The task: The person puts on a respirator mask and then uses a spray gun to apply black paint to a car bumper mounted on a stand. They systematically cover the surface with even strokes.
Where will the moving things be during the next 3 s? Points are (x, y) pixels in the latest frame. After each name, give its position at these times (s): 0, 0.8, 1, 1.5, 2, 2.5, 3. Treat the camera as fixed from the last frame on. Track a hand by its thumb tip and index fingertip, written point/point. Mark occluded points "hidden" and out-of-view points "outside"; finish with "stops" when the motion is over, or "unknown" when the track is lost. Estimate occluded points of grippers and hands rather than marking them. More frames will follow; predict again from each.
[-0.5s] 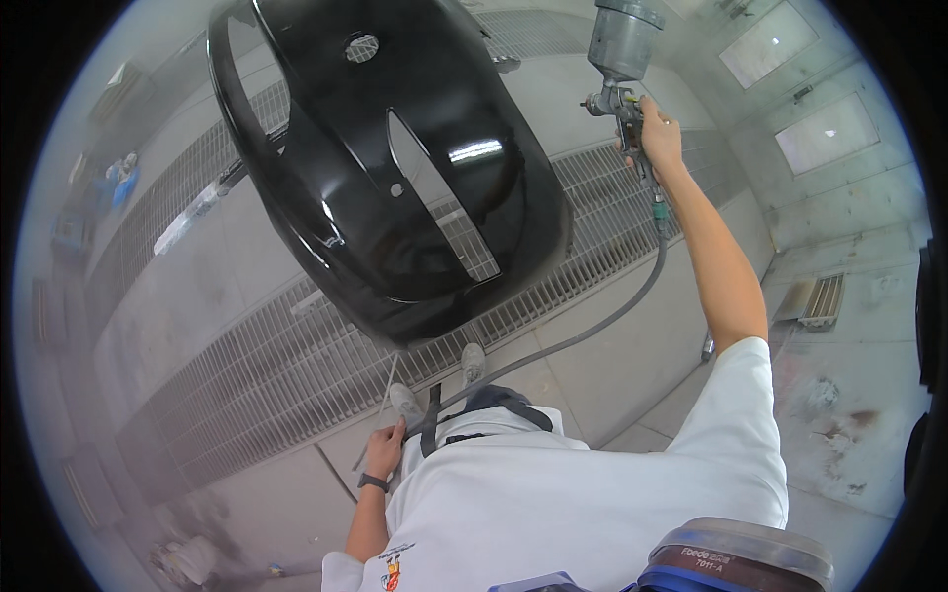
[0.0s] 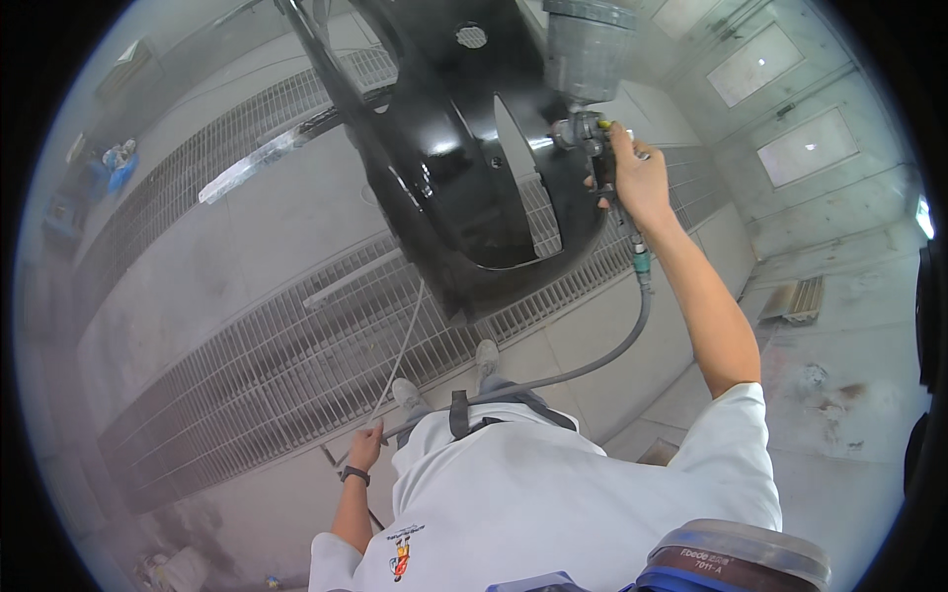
gray spray gun with paint cup: (587, 107) (495, 95) (569, 88) (653, 81) (610, 67) (429, 60) (506, 51)
gray air hose: (581, 371) (555, 356) (593, 339) (636, 298) (601, 328) (532, 376) (566, 349)
left hand: (381, 423)/(384, 444) (382, 425)/(388, 447) (403, 412)/(405, 434) (438, 391)/(431, 415) (401, 417)/(401, 439) (364, 432)/(369, 450) (386, 421)/(390, 443)
right hand: (609, 124)/(595, 151) (527, 100)/(519, 136) (600, 94)/(583, 121) (676, 92)/(658, 110) (628, 73)/(622, 105) (459, 54)/(460, 100) (539, 49)/(533, 87)

